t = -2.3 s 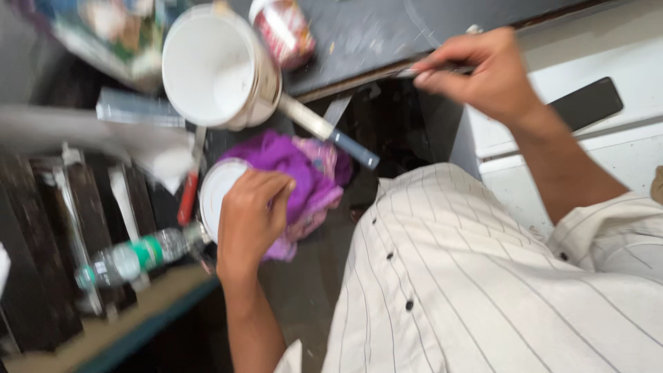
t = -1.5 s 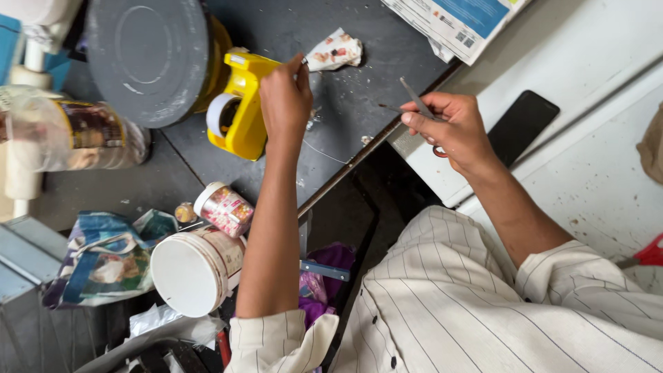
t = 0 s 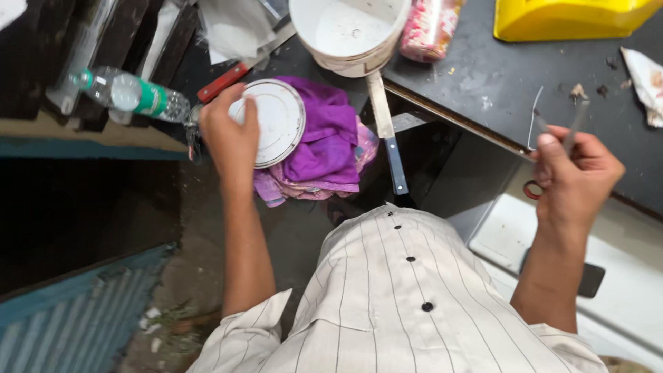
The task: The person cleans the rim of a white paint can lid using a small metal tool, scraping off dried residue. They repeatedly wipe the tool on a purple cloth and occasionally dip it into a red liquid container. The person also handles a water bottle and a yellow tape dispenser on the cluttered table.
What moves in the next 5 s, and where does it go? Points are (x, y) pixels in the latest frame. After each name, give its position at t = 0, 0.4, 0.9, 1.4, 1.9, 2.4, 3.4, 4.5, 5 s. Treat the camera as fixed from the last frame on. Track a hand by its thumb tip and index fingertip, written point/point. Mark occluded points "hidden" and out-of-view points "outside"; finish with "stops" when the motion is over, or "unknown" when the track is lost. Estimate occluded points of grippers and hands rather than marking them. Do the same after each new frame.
round white plastic lid: (264, 122) (265, 127) (260, 140) (284, 134) (289, 137) (279, 139) (274, 132) (261, 130) (257, 140)
small scissors with red handles: (557, 150) (394, 125) (319, 115) (312, 96) (333, 89) (346, 85) (361, 88) (352, 132) (343, 129)
left hand: (256, 97)/(246, 86) (241, 113)/(220, 111) (243, 102)/(236, 88) (275, 80)/(299, 76) (287, 84)/(302, 78) (280, 93)/(291, 78) (284, 90)/(293, 74) (274, 114)/(264, 86) (256, 118)/(239, 94)
right hand: (544, 137)/(550, 129) (385, 128)/(379, 113) (311, 123)/(284, 111) (309, 113)/(266, 101) (324, 108)/(288, 93) (344, 106)/(298, 88) (361, 103)/(323, 83) (355, 139)/(333, 126) (338, 131)/(326, 125)

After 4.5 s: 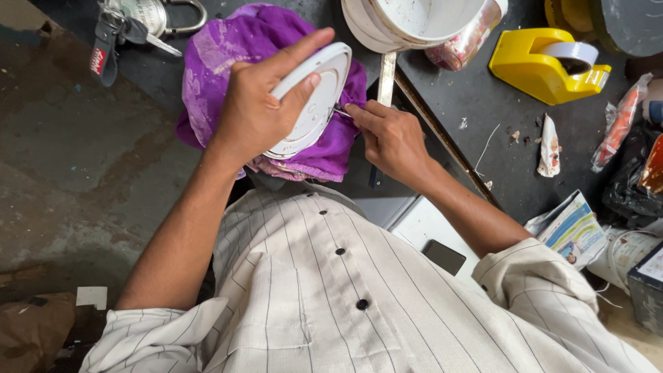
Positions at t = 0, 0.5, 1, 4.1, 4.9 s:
round white plastic lid: (308, 102) (302, 113) (259, 75) hidden (254, 117)
small scissors with red handles: (368, 121) (367, 119) (336, 66) (298, 157) (261, 177)
left hand: (316, 78)/(321, 35) (303, 79)/(291, 34) (248, 18)/outside unknown
right hand: (366, 129)/(348, 107) (361, 118)/(347, 106) (330, 74)/(312, 55) (289, 159)/(289, 149) (243, 174)/(247, 172)

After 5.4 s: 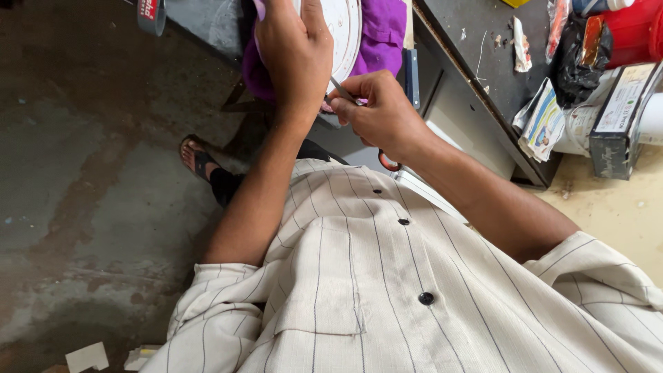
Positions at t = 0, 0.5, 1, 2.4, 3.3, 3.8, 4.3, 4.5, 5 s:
round white plastic lid: (334, 36) (331, 40) (317, 23) (299, 24) stops
small scissors with red handles: (355, 106) (356, 106) (358, 104) (398, 66) (460, 77) (461, 78) (457, 80) (455, 88) (464, 81)
left hand: outside/(299, 4) outside outside/(283, 3) outside (452, 64)/(449, 51) (439, 42)/(435, 32) (456, 69)/(455, 60) (448, 83)/(450, 74) (438, 76)/(437, 70)
right hand: (333, 103)/(327, 110) (334, 104)/(328, 111) (339, 100)/(334, 107) (392, 61)/(372, 56) (447, 81)/(438, 77) (449, 78)/(442, 76) (446, 82)/(438, 75) (444, 92)/(433, 84) (458, 80)/(452, 74)

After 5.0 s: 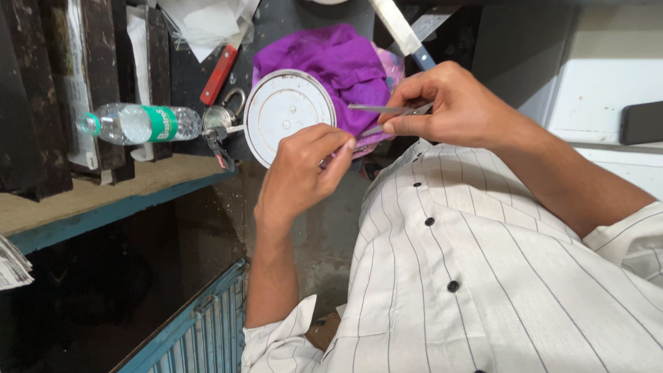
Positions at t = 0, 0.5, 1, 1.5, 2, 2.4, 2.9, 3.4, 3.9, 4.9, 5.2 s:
small scissors with red handles: (410, 112) (531, 37) outside outside outside outside outside outside (550, 46) (473, 87) (459, 91)
left hand: (344, 146)/(344, 139) (452, 41)/(461, 9) outside outside outside outside outside outside (261, 108)/(252, 107) (248, 147)/(265, 154) (248, 175)/(263, 160)
right hand: (394, 120)/(391, 113) (512, 34)/(506, 34) outside outside outside outside outside outside (533, 35)/(533, 32) (454, 80)/(455, 78) (440, 94)/(435, 85)

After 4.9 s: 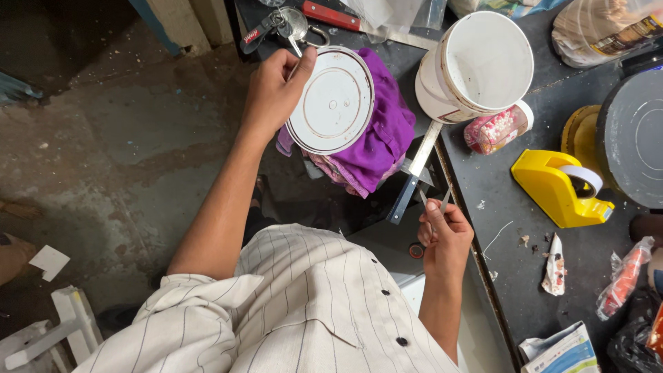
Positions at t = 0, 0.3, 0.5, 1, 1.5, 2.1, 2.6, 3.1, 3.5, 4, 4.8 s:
round white plastic lid: (329, 100) (331, 99) (331, 106) (341, 123) (347, 129) (364, 131) (376, 126) (382, 124) (393, 120) (396, 119) (397, 115)
small scissors with red handles: (432, 219) (428, 211) (416, 204) (396, 211) (379, 211) (372, 208) (377, 205) (381, 202) (386, 197) stops
left hand: (311, 56)/(300, 77) (295, 64)/(309, 76) (281, 70)/(310, 67) (284, 85)/(316, 81) (297, 97)/(326, 98) (323, 101)/(325, 129) (320, 92)/(348, 81) (336, 95)/(346, 121) (348, 100)/(347, 134) (344, 94)/(351, 127) (342, 93)/(362, 115)
right hand: (431, 203)/(431, 204) (420, 200)/(421, 193) (402, 197)/(405, 189) (373, 201)/(377, 196) (354, 201)/(360, 198) (350, 197)/(351, 200) (356, 195)/(358, 199) (362, 193)/(362, 198) (367, 188)/(365, 192) (368, 189)/(367, 194) (366, 184)/(364, 189)

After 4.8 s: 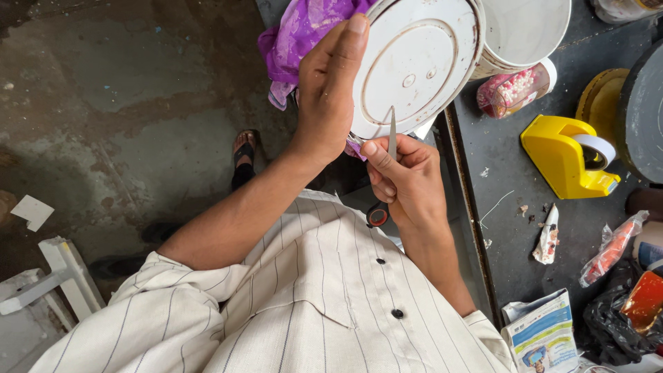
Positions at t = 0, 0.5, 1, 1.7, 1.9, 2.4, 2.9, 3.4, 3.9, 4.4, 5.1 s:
round white plastic lid: (412, 65) (397, 80) (427, 18) (353, 36) (346, 12) (346, 15) (339, 8) outside outside outside outside
small scissors with red handles: (391, 160) (390, 164) (419, 101) (353, 137) (416, 111) (404, 70) (398, 64) (390, 59) (366, 71) (361, 82) (346, 85)
left hand: (351, 31)/(373, 62) (349, 42)/(348, 68) outside outside outside outside outside outside/(321, 3) outside/(314, 4) outside/(312, 9) outside/(314, 7)
right hand: (370, 146)/(367, 152) (372, 154)/(369, 161) (400, 95)/(405, 85) (344, 120)/(345, 118) (397, 103)/(393, 105) (394, 64)/(397, 59) (387, 63)/(389, 57) (382, 56)/(387, 53) (360, 70)/(363, 67) (350, 79)/(354, 77) (336, 82)/(333, 82)

